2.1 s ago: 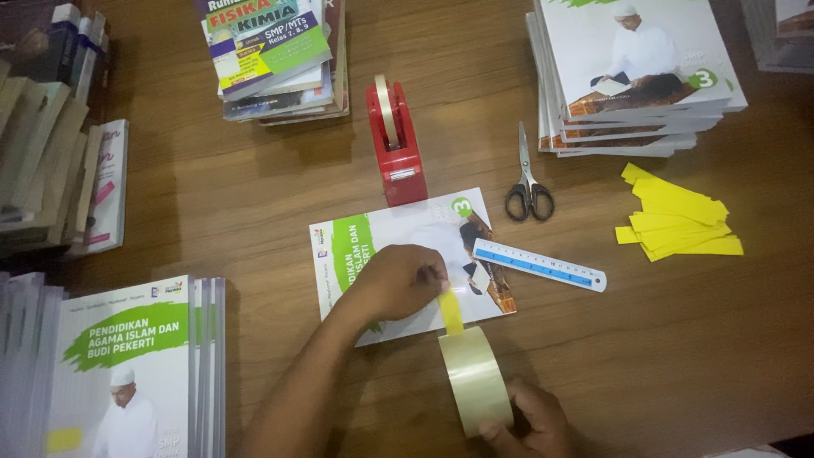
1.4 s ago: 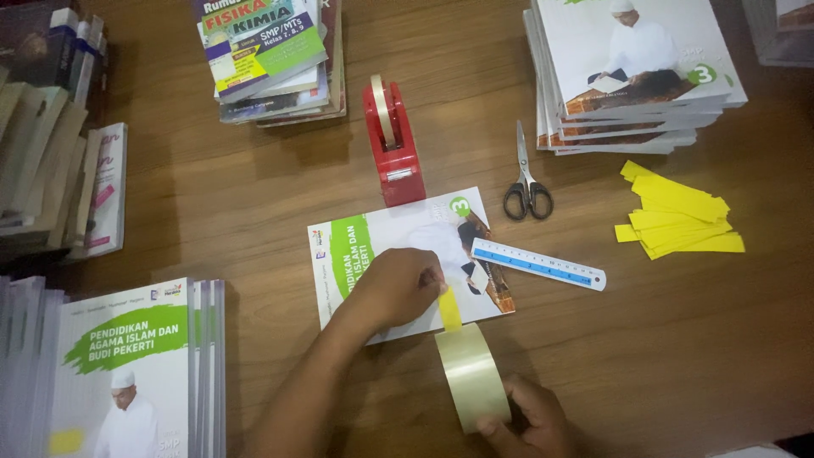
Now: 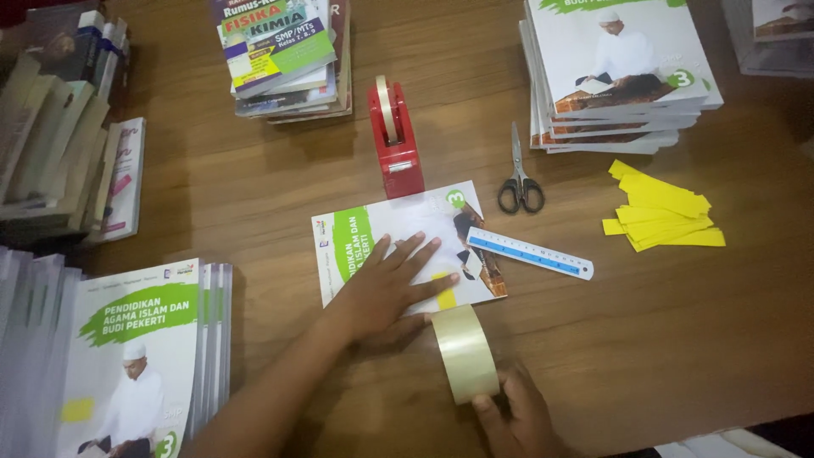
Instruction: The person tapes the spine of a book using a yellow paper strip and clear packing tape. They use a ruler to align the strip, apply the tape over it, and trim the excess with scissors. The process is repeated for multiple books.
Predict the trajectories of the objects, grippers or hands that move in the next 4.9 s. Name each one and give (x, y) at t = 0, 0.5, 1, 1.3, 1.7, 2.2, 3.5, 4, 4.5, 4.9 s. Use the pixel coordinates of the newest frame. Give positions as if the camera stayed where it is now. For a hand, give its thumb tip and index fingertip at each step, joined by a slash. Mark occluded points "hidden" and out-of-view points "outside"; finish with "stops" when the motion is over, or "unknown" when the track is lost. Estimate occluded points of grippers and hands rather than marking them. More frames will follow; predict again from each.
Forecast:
green and white textbook: (407, 256) (405, 258) (405, 260) (407, 257) (408, 249) (414, 272) (428, 348) (433, 355) (430, 356) (420, 334)
yellow paper strip: (445, 291) (450, 306) (449, 308) (449, 303) (449, 302) (464, 313) (433, 296) (434, 303) (433, 296) (446, 283)
roll of clear packing tape: (464, 354) (477, 397) (480, 410) (484, 429) (486, 438) outside (464, 392) (458, 390) (454, 372) (457, 357)
left hand: (432, 318)/(455, 279) (434, 320)/(458, 284) (436, 335)/(448, 271) (426, 329)/(434, 266) (419, 316)/(407, 299) (421, 316)/(415, 297) (417, 348)/(405, 294) (428, 390)/(446, 279) (429, 375)/(448, 316) (422, 356)/(435, 247)
right hand: (482, 396)/(477, 380) (493, 417)/(489, 413) (491, 420)/(486, 407) (490, 427)/(490, 417) (495, 426)/(494, 421) (512, 452)/(500, 426) (464, 418)/(469, 375) (467, 422)/(473, 371) (467, 408)/(473, 368) (469, 427)/(496, 350)

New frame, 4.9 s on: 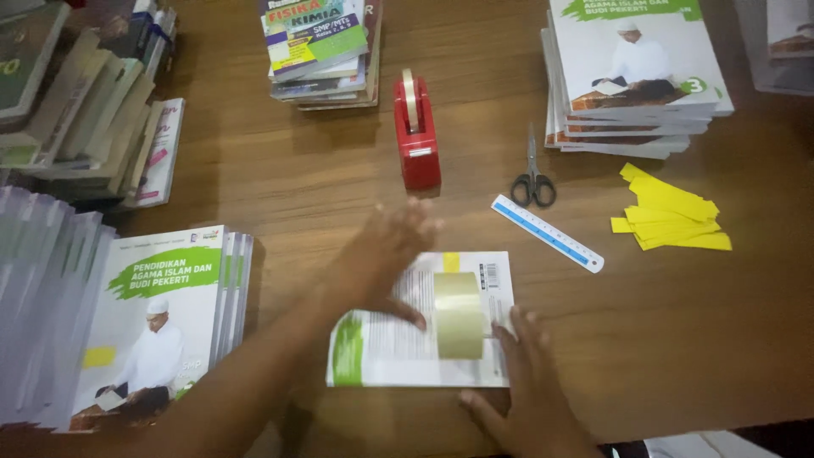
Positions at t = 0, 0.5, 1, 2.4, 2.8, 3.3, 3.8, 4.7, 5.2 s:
green and white textbook: (422, 318) (415, 298) (394, 302) stops
yellow paper strip: (452, 262) (474, 280) (445, 306) stops
roll of clear packing tape: (459, 314) (459, 314) (427, 309) (365, 332) (363, 338) (361, 337) (332, 322) (502, 150) (494, 157)
black-handled scissors: (532, 173) (532, 173) (525, 179) (443, 385) (436, 385) (437, 387) (455, 368) (530, 136) (504, 146)
left hand: (424, 329)/(444, 225) (394, 238)/(377, 190) (411, 341)/(390, 283) (339, 365)/(324, 315) (335, 376)/(323, 324) (332, 375)/(323, 322) (309, 373)/(293, 325) (492, 140)/(474, 165) (469, 201)/(453, 183)
right hand: (464, 399)/(496, 326) (546, 242)/(553, 222) (523, 198)/(550, 214) (462, 396)/(435, 440) (445, 398)/(425, 430) (441, 399)/(439, 431) (471, 384)/(426, 405) (539, 179)/(551, 159) (480, 234)/(488, 203)

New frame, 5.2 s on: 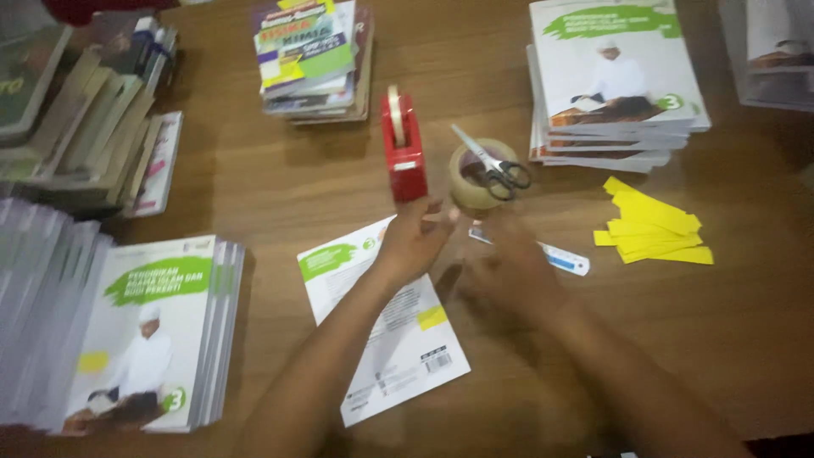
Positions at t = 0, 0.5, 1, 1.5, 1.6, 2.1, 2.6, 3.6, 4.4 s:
green and white textbook: (382, 318) (381, 314) (380, 315) (378, 317) (378, 318) (372, 306) (404, 291) (378, 300) (290, 362)
yellow paper strip: (431, 317) (433, 316) (429, 322) (427, 322) (430, 318) (406, 299) (400, 330) (377, 330) (303, 363)
left hand: (454, 218)/(440, 201) (399, 285)/(381, 243) (400, 285)/(383, 246) (400, 284)/(383, 240) (399, 282)/(381, 242) (350, 299)/(264, 241) (350, 258)/(326, 236) (328, 273)/(282, 262) (274, 421)/(255, 374)
right hand: (463, 251)/(472, 221) (409, 412)/(422, 306) (411, 409)/(445, 302) (409, 409)/(435, 313) (411, 414)/(446, 302) (425, 331)/(419, 292) (408, 369)/(392, 356) (426, 335)/(468, 260) (374, 362)/(369, 311)

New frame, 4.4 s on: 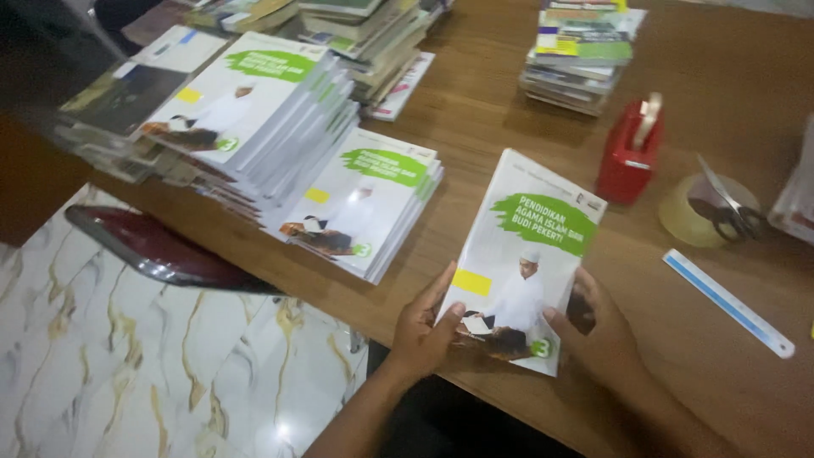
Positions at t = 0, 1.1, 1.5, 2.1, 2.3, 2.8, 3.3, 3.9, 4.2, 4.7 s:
green and white textbook: (521, 261) (369, 199) (353, 192) stops
yellow paper strip: (472, 282) (318, 195) stops
green and white textbook: outside outside outside outside outside outside (619, 311) (592, 316) (591, 314) (581, 305)
left hand: (459, 305)/(451, 264) (315, 234)/(283, 219) (522, 229)/(510, 197) outside/(812, 155) outside outside (582, 266)/(568, 249) (569, 375)/(565, 341) (582, 366)/(583, 331) (686, 340)/(687, 313)
right hand: (546, 311)/(555, 270) (417, 226)/(424, 216) (537, 241)/(537, 238) outside outside outside (715, 346)/(702, 309) (658, 278)/(654, 265) (670, 301)/(667, 292) outside

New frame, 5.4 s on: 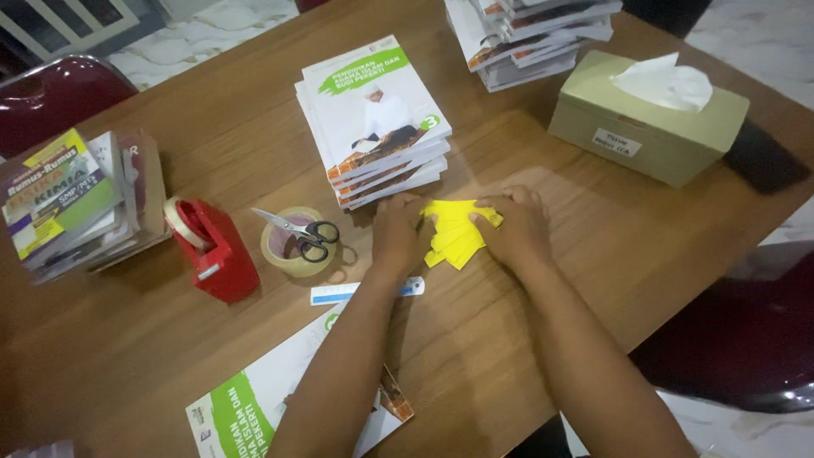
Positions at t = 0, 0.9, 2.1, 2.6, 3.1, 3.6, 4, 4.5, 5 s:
blue and white ruler: (366, 291) (366, 291) (350, 289) (316, 369) (323, 382) stops
green and white textbook: (299, 394) (299, 394) (247, 378) (251, 382) (240, 388) (243, 386) (245, 385) stops
yellow paper strip: (460, 209) (363, 328) (251, 400) (255, 406) (262, 430) (263, 425) (264, 423) (270, 423) (279, 421)
left hand: (433, 223)/(428, 204) (331, 330)/(334, 315) (225, 392)/(215, 372) (264, 428)/(251, 401) (266, 456)/(247, 415) (271, 451)/(249, 413) (266, 448)/(254, 411) (270, 442)/(259, 414) (277, 439)/(267, 403)
right hand: (476, 220)/(480, 207) (395, 329)/(394, 318) (381, 285)/(373, 275) (328, 380)/(318, 355) (339, 386)/(326, 367) (328, 393)/(319, 377) (337, 387)/(323, 371) (339, 385)/(329, 366) (335, 391)/(328, 369)

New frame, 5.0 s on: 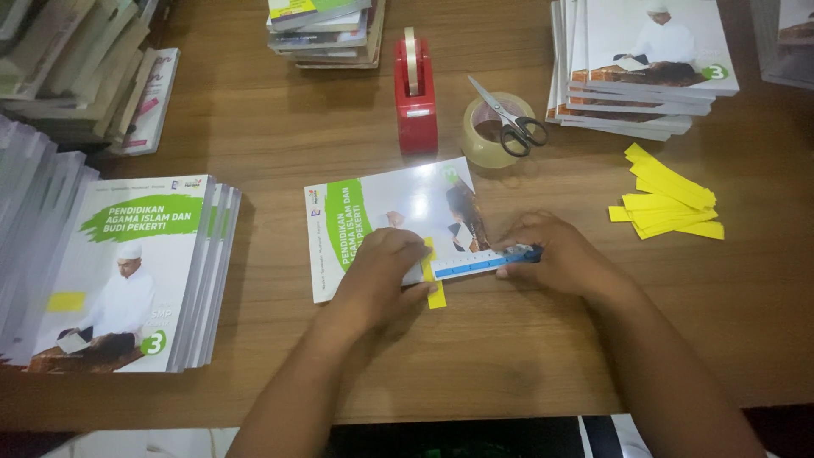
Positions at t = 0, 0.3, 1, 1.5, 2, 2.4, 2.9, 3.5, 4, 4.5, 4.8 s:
blue and white ruler: (488, 262) (488, 263) (488, 262) (488, 263) (488, 261) (488, 262) (489, 262) (488, 261) (488, 262) (540, 207) (533, 207)
right hand: (498, 275)/(497, 254) (500, 273)/(498, 251) (500, 271)/(496, 251) (498, 273)/(495, 251) (498, 273)/(495, 251) (497, 272)/(494, 252) (495, 273)/(493, 255) (497, 273)/(495, 250) (495, 274)/(494, 253) (546, 222)/(551, 202) (530, 209)/(546, 200)

